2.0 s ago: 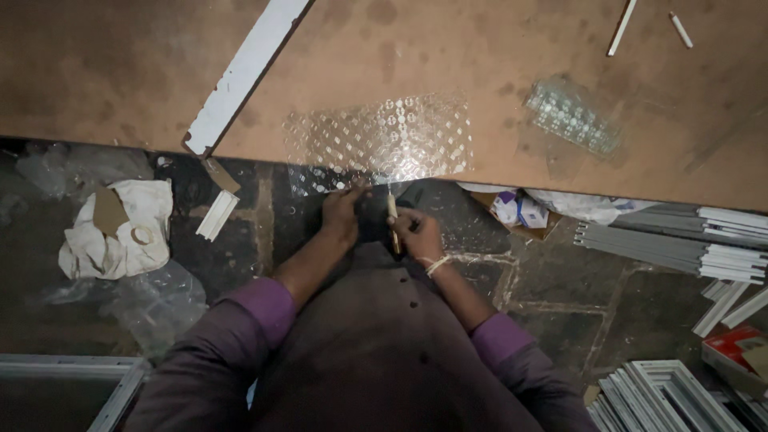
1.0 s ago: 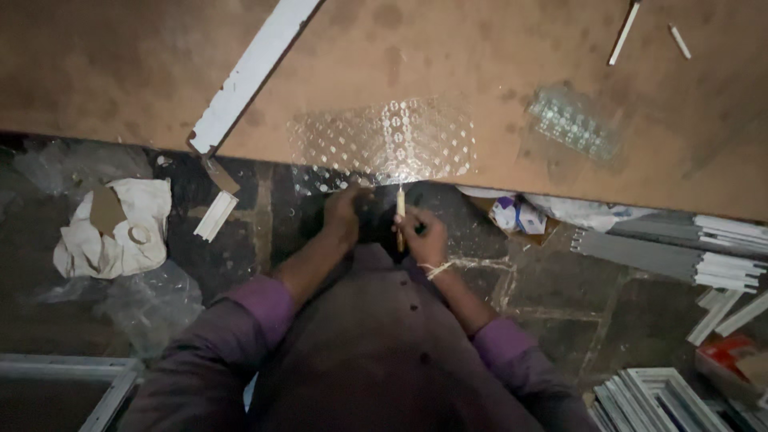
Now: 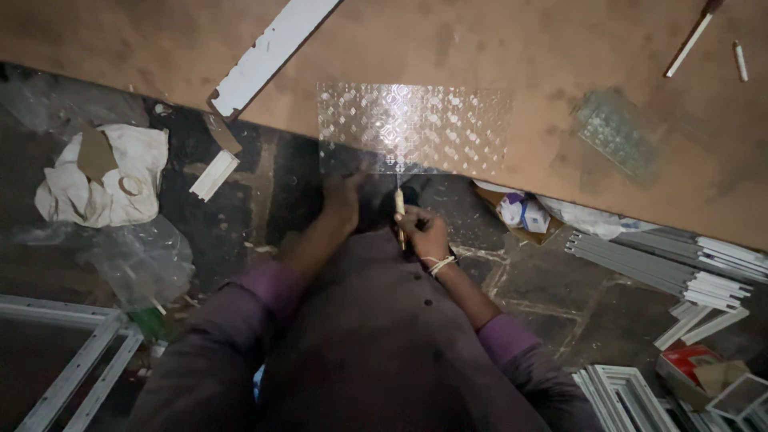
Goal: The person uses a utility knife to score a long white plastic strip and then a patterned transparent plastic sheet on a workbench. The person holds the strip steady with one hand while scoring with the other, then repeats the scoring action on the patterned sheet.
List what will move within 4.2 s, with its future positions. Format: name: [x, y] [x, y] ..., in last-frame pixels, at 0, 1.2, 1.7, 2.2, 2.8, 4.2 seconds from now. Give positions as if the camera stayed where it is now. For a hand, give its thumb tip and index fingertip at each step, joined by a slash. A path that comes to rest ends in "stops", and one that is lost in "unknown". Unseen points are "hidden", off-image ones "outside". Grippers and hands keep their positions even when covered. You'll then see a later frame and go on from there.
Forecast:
pen-shaped cutter with cream and brass handle: [400, 214] [400, 206] [401, 209] [382, 209] stops
left hand: [367, 166]/[368, 167] [365, 168]/[366, 164] [348, 160]/[361, 161] [353, 166]/[354, 159] [353, 164]/[354, 165] [337, 161]/[342, 162]
right hand: [398, 217]/[398, 213] [397, 210]/[398, 205] [398, 208]/[400, 204] [380, 210]/[380, 205] stops

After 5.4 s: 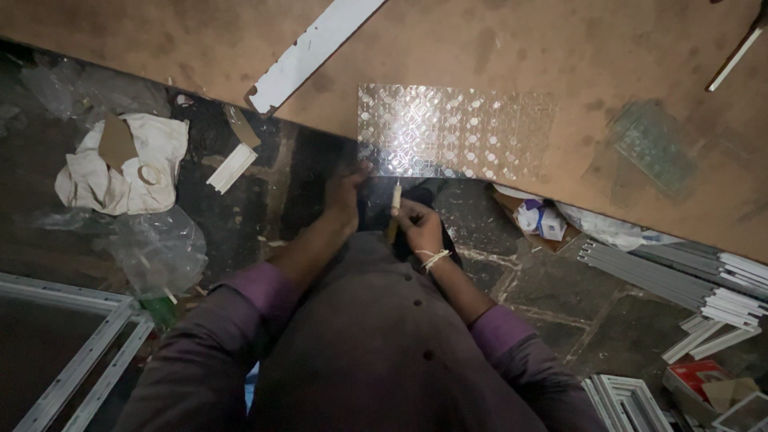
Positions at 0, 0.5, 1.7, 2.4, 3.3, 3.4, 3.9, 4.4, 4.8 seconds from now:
patterned transparent rectangular sheet: [454, 132] [452, 132] outside [539, 152] [461, 150] [456, 149] [446, 150] stops
pen-shaped cutter with cream and brass handle: [395, 211] [393, 209] [632, 25] [530, 209] [507, 249] [504, 250] [475, 241] [479, 239] [483, 241]
left hand: [367, 168]/[369, 162] [365, 167]/[369, 163] [403, 43]/[382, 24] [568, 124]/[579, 94] [457, 197]/[458, 191] [458, 194]/[457, 194] [448, 187]/[446, 187] stops
right hand: [392, 211]/[394, 202] [390, 210]/[392, 203] [618, 46]/[606, 42] [506, 187]/[513, 187] [507, 232]/[495, 233] [501, 241]/[496, 242] [475, 236]/[472, 233] [480, 233]/[479, 229] [484, 238]/[480, 232]

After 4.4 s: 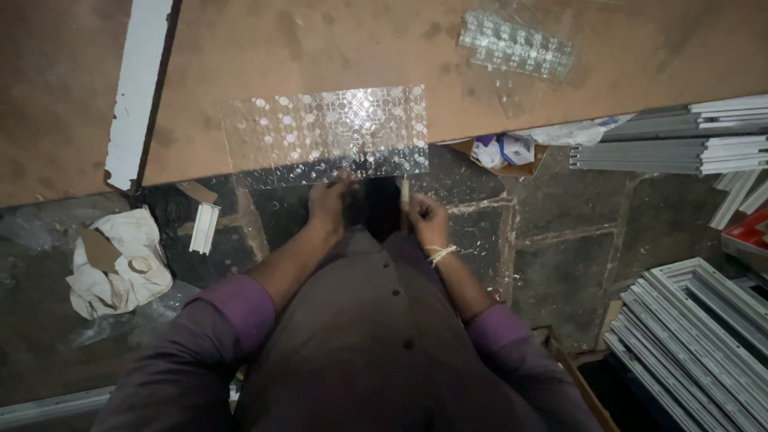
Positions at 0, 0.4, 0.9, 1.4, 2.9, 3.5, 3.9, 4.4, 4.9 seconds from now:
pen-shaped cutter with cream and brass handle: [404, 204] [410, 204] [409, 205] [411, 200] [394, 200] [395, 192] [385, 205] [379, 199] [374, 197]
right hand: [402, 199]/[402, 194] [408, 201]/[405, 196] [408, 205]/[403, 203] [410, 198]/[404, 196] [391, 198]/[386, 192] [391, 188]/[390, 181] [380, 204]/[379, 198] [373, 197]/[371, 192] [370, 195]/[368, 188]

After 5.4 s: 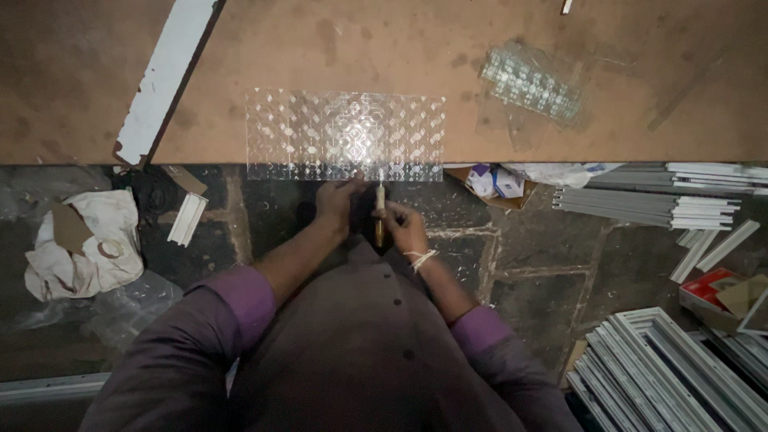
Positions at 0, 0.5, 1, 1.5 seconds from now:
left hand: [362, 173]/[363, 184] [345, 170]/[351, 173] [343, 171]/[349, 184] [346, 168]/[349, 181]

